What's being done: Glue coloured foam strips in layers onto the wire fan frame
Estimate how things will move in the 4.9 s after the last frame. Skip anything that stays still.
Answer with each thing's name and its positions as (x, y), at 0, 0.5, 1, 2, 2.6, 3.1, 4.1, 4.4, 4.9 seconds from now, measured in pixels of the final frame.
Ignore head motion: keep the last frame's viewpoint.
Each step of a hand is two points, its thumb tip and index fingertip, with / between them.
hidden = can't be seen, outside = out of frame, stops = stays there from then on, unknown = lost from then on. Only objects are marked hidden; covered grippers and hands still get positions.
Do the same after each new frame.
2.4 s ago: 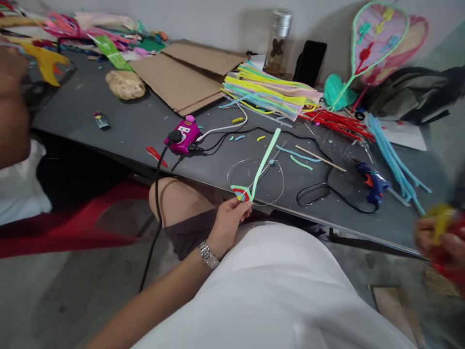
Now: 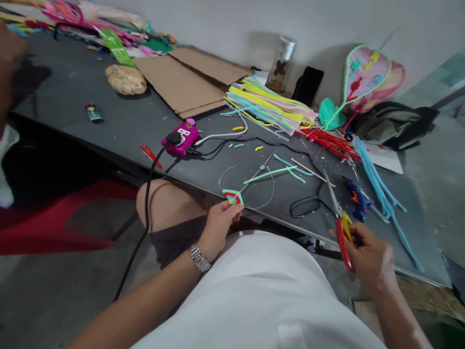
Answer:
wire fan frame with rainbow strips: (243, 189) (238, 192) (242, 193) (251, 194) (350, 153) (317, 149) (305, 164) (303, 168) (297, 167)
red and yellow scissors: (341, 221) (380, 225) (412, 229) (420, 234) stops
light green foam strip: (272, 174) (272, 174) (272, 174) (257, 226) outside (397, 129) (359, 161) (360, 162) (347, 164)

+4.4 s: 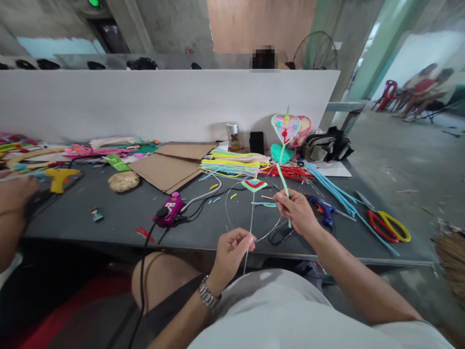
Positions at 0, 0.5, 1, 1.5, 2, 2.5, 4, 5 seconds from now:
wire fan frame with rainbow strips: (253, 204) (246, 205) (242, 205) (242, 207) (241, 209) (241, 215) (239, 217) (235, 225)
light green foam strip: (284, 187) (279, 191) (276, 184) (241, 206) (239, 211) (239, 214) (236, 213) (232, 223)
left hand: (254, 234)/(255, 242) (238, 203)/(243, 200) (233, 187)/(231, 191) (230, 197)/(228, 196) (230, 199)/(227, 200) (230, 202)/(225, 205) (226, 205)/(223, 201) (223, 214)/(220, 211)
right hand: (275, 193)/(276, 201) (269, 197)/(272, 207) (275, 191)/(270, 193) (246, 212)/(248, 218) (245, 217)/(247, 223) (243, 222)/(245, 225) (235, 217)/(237, 215) (233, 228)/(234, 225)

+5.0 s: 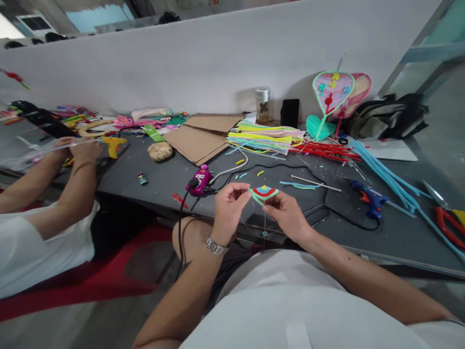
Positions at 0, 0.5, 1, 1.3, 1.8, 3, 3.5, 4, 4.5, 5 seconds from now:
light green foam strip: (262, 202) (259, 204) (258, 204) (258, 205) (257, 205) (263, 202) (268, 200) (271, 197) (272, 196) (275, 196)
left hand: (252, 192)/(249, 187) (251, 194)/(247, 190) (250, 194)/(244, 189) (249, 194)/(245, 190) (249, 196)/(247, 195) (249, 195)/(246, 201) (253, 195)/(248, 197) (260, 196)/(254, 199) (259, 191)/(259, 195) (265, 195)/(263, 198)
right hand: (262, 207)/(263, 203) (260, 210)/(262, 208) (256, 211)/(256, 205) (256, 211)/(256, 206) (256, 211)/(257, 208) (268, 205)/(265, 211) (268, 203)/(265, 206) (268, 201)/(263, 204) (271, 198)/(267, 201) (273, 200)/(269, 204)

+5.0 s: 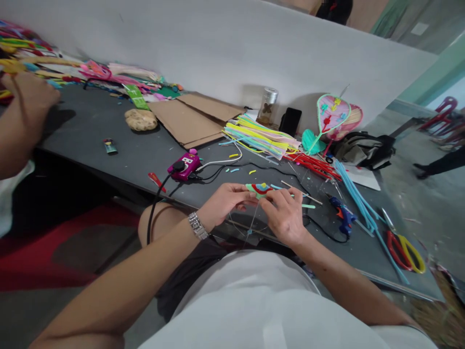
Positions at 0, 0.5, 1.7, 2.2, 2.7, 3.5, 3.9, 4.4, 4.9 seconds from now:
wire fan frame with rainbow strips: (258, 202) (258, 201) (267, 196) (267, 201) (266, 201) (262, 200) (263, 200) (267, 203) (276, 208)
light green foam strip: (270, 198) (267, 195) (273, 193) (275, 198) (274, 200) (271, 200) (272, 197) (276, 204) (281, 213)
left hand: (262, 195)/(257, 198) (259, 193)/(258, 195) (271, 193)/(266, 197) (271, 199)/(264, 204) (270, 202)/(265, 205) (266, 198)/(261, 201) (267, 199)/(261, 204) (270, 203)/(262, 213) (276, 208)/(271, 214)
right hand: (268, 202)/(261, 205) (273, 195)/(269, 197) (279, 193)/(280, 195) (285, 199)/(279, 200) (285, 203)/(285, 202) (283, 206)/(283, 207) (285, 200)/(285, 201) (287, 206)/(283, 207) (291, 220)/(289, 215)

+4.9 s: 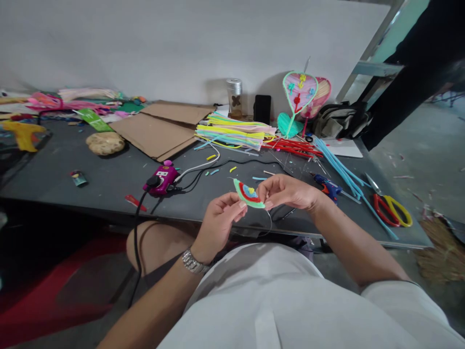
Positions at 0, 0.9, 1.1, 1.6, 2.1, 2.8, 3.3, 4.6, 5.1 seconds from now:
wire fan frame with rainbow strips: (248, 202) (248, 206) (231, 206) (225, 210) (215, 199) (229, 202) (228, 199) hidden hidden
light green foam strip: (254, 205) (244, 199) (245, 208) (225, 215) (204, 205) (221, 201) (222, 198) hidden hidden
left hand: (249, 201)/(247, 208) (249, 199)/(245, 205) (241, 198)/(235, 207) (231, 196)/(229, 201) (200, 186)/(198, 183) (209, 189)/(212, 187) (209, 189)/(211, 188) unknown
right hand: (263, 210)/(263, 205) (248, 208)/(254, 205) (249, 189)/(253, 184) (237, 173)/(237, 183) (199, 179)/(203, 181) (216, 185)/(217, 188) (213, 184)/(217, 187) (343, 203)/(348, 206) (335, 178)/(335, 190)

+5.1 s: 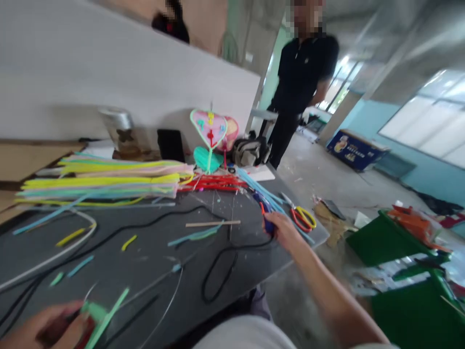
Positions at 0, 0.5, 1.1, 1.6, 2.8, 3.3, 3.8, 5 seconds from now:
wire fan frame with rainbow strips: hidden (138, 300) (133, 306) (124, 309) (130, 319) stops
light green foam strip: hidden (116, 317) (115, 322) (113, 330) (121, 342) (121, 345) stops
blue hot glue gun: (266, 213) (197, 215) (163, 271) (162, 286) (172, 289) (171, 295) stops
right hand: (263, 213)/(266, 222) (178, 245)/(184, 240) (154, 279)/(156, 279) (154, 290)/(145, 286) (173, 279)/(156, 280) (173, 282)/(170, 283) (167, 284)/(166, 286) (163, 282)/(172, 282)

